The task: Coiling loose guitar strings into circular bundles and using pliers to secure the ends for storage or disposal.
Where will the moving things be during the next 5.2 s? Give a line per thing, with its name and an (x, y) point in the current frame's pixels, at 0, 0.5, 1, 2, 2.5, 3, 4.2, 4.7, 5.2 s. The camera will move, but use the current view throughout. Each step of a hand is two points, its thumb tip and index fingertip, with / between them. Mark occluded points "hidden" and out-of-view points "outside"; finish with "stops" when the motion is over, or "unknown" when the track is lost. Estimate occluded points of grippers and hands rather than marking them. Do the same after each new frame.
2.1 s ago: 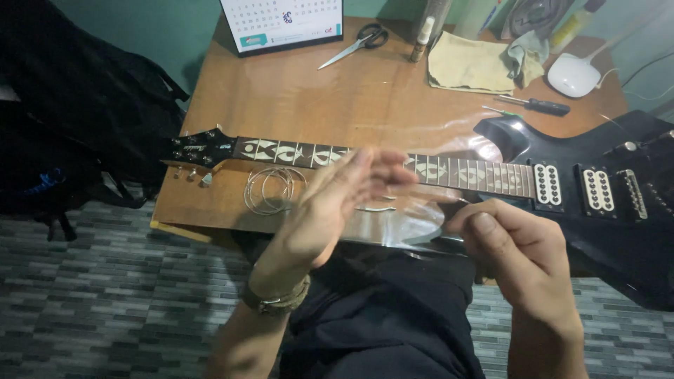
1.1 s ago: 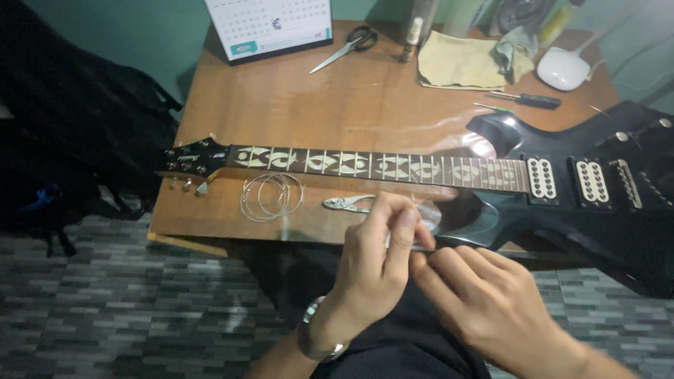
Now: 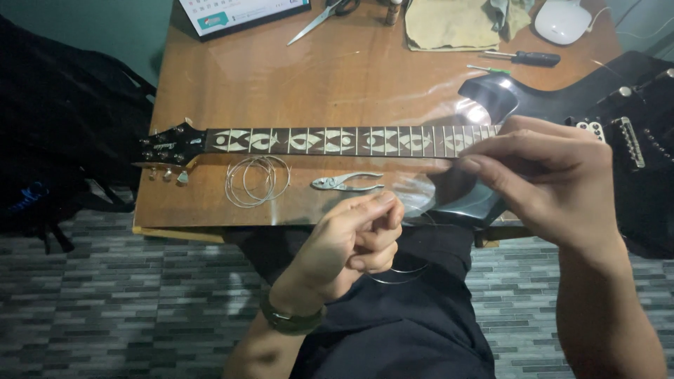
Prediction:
thin guitar string with brass ball end: (405, 242) (406, 227) (408, 209) (407, 220) (374, 190) (402, 223) (391, 245) (399, 225) (400, 224)
left hand: (390, 198)/(389, 226) (403, 189)/(395, 222) (380, 195)/(391, 184) (406, 173)/(386, 203) (324, 143)/(329, 169) (394, 179)/(411, 209) (368, 196)/(360, 228) (376, 192)/(379, 221) (372, 190)/(369, 224)
right hand: (462, 165)/(462, 160) (425, 202)/(407, 207) (446, 185)/(438, 193) (423, 216)/(422, 201) (511, 152)/(500, 142) (418, 250)/(407, 242) (460, 212)/(457, 217) (416, 226)/(469, 179) (425, 221)/(423, 213)

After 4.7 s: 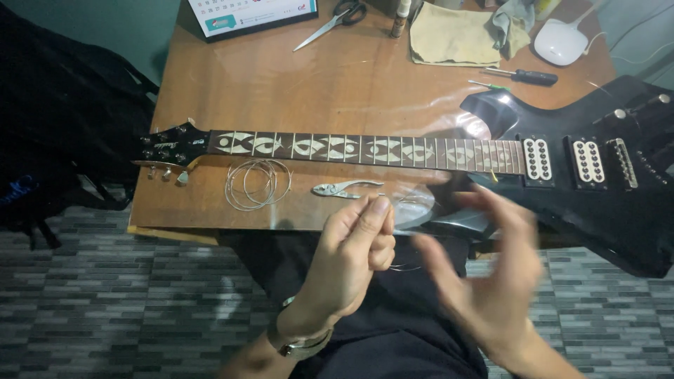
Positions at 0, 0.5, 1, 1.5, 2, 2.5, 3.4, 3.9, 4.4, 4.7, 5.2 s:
thin guitar string with brass ball end: (405, 234) (405, 233) (403, 234) (298, 222) (292, 226) (312, 236) (330, 245) (348, 247) (377, 256) (393, 272) (395, 286)
silver slip-joint pliers: (344, 188) (344, 188) (344, 188) (344, 188) (327, 193) (363, 268) (367, 273) (393, 265) (408, 242) (430, 221) (433, 210)
left hand: (384, 200)/(385, 229) (379, 198)/(374, 232) (386, 233)/(377, 261) (309, 246)/(316, 254) (312, 278)/(312, 279) (341, 281)/(331, 280) (356, 278)/(345, 284) (365, 283)/(358, 289) (360, 258)/(360, 287) (380, 251)/(374, 286) (391, 256)/(401, 289)
right hand: (422, 236)/(477, 191) (429, 230)/(427, 223) (436, 241)/(445, 258) (374, 219)/(367, 182) (353, 208)/(357, 188) (376, 300)/(355, 284) (392, 310)/(364, 277) (412, 276)/(407, 253) (429, 261)/(414, 265) (444, 243)/(442, 222) (438, 231)/(438, 236)

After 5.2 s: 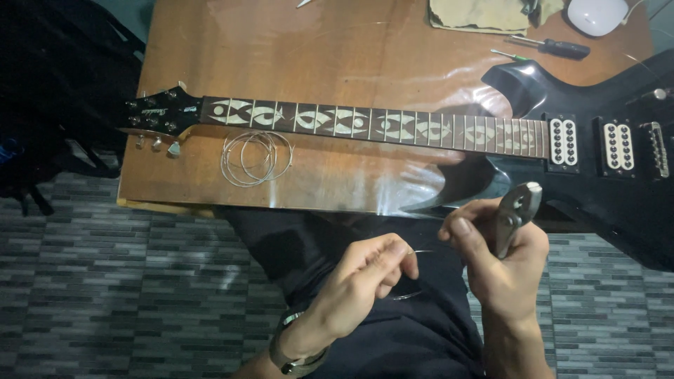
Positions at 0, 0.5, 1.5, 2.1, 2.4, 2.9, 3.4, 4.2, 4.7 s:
thin guitar string with brass ball end: (405, 274) (388, 244) (394, 248) (403, 252) (425, 261) (426, 293) (424, 307) (416, 266) (406, 269)
silver slip-joint pliers: (513, 216) (533, 232) (477, 272) (469, 262) (504, 255) (494, 243) (479, 274) (479, 302) (483, 310)
left hand: (404, 243)/(411, 277) (400, 259)/(401, 271) (424, 266)/(417, 274) (430, 273)/(424, 278) (409, 269)/(416, 284) (424, 267)/(428, 293) (423, 288)/(431, 299) (417, 291)/(415, 302) (415, 307)/(416, 309)
right hand: (456, 217)/(455, 222) (496, 245)/(480, 217) (457, 290)/(427, 293) (460, 268)/(452, 250) (481, 264)/(459, 253) (437, 270)/(437, 250) (433, 283)/(438, 292) (451, 319)/(436, 302) (455, 317)/(432, 308)

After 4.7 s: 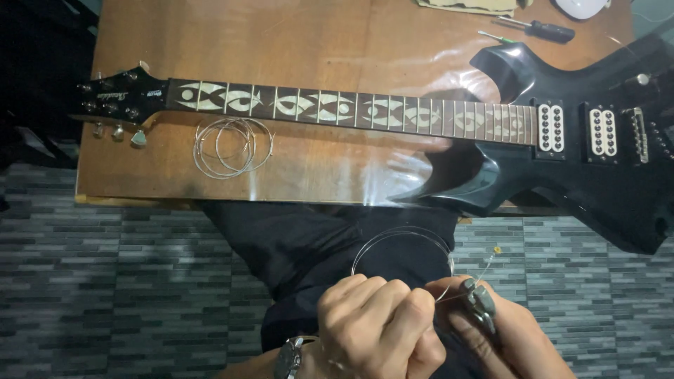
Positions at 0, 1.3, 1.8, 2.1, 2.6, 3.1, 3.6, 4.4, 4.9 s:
thin guitar string with brass ball end: (402, 268) (430, 319) (452, 337) (455, 339) (452, 340) (452, 339) (452, 338) (454, 333) (462, 348)
silver slip-joint pliers: (479, 305) (499, 232) (479, 276) (484, 278) (482, 281) (480, 278) (477, 286) (494, 293) (487, 302)
left hand: (413, 310)/(413, 311) (410, 293)/(412, 324) (432, 313)/(430, 341) (436, 315)/(436, 345) (435, 315)/(432, 343) (435, 313)/(431, 342) (434, 315)/(429, 340) (429, 325)/(431, 358) (439, 337)/(439, 369)
right hand: (449, 313)/(425, 302) (479, 229)/(478, 219) (466, 244)/(452, 234) (472, 248)/(462, 236) (469, 246)/(460, 238) (467, 244)/(460, 236) (459, 259)/(461, 260) (472, 270)/(464, 250) (469, 281)/(464, 261)

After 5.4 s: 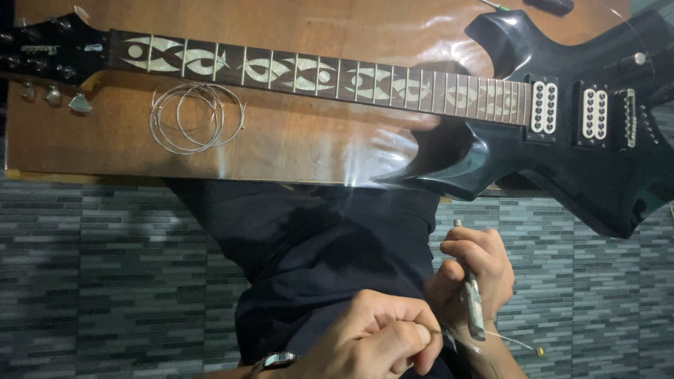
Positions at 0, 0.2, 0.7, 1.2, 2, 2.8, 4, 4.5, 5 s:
thin guitar string with brass ball end: (444, 347) (445, 347) (447, 348) (414, 310) (392, 279) (393, 278) (397, 270) (396, 263) (396, 262)
silver slip-joint pliers: (472, 295) (471, 297) (454, 299) (430, 275) (481, 336) (477, 330) (469, 313) (471, 307) (469, 303)
left hand: (424, 336)/(420, 367) (422, 333)/(420, 368) (419, 332)/(416, 365) (388, 320)/(392, 343) (415, 327)/(401, 331) (422, 322)/(404, 325) (424, 330)/(411, 317) (416, 310)/(407, 308) (390, 313)/(405, 311)
right hand: (454, 269)/(451, 248) (454, 269)/(450, 254) (422, 289)/(415, 295) (410, 280)/(398, 275) (459, 322)/(422, 304) (458, 324)/(424, 317) (468, 292)/(463, 306) (457, 320)/(420, 311) (450, 326)/(429, 295)

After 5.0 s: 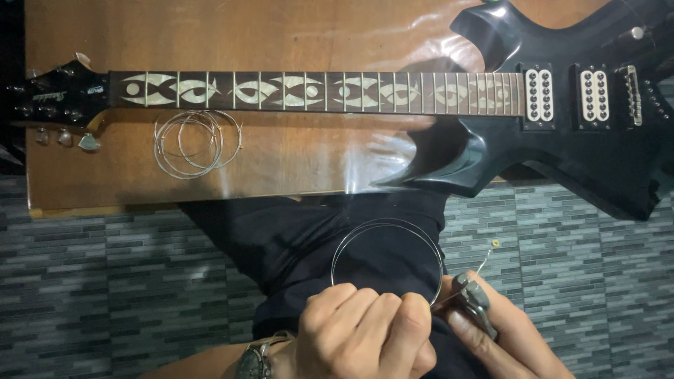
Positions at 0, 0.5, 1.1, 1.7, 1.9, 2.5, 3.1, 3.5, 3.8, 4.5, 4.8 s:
thin guitar string with brass ball end: (386, 268) (387, 269) (386, 269) (385, 273) (385, 273) (434, 344) (429, 316) (426, 309) (424, 304) (414, 293) (343, 297)
silver slip-joint pliers: (472, 302) (470, 302) (472, 303) (475, 315) (474, 313) (517, 284) (500, 335) (495, 320) (495, 318) (475, 289) (402, 199)
left hand: (383, 320)/(399, 317) (388, 318)/(399, 315) (386, 318)/(400, 315) (384, 322)/(395, 323) (387, 323)/(396, 324) (395, 341)/(379, 365) (404, 316)/(382, 345) (401, 311)/(382, 339) (394, 309)/(376, 333) (389, 290)/(381, 311) (326, 269)/(331, 294)
right hand: (454, 326)/(431, 297) (452, 336)/(447, 288) (446, 336)/(440, 295) (447, 315)/(433, 305) (444, 313)/(428, 303) (516, 304)/(481, 301) (503, 350)/(474, 368) (492, 334)/(486, 365) (492, 333)/(485, 364) (488, 279)/(520, 311) (401, 218)/(407, 205)

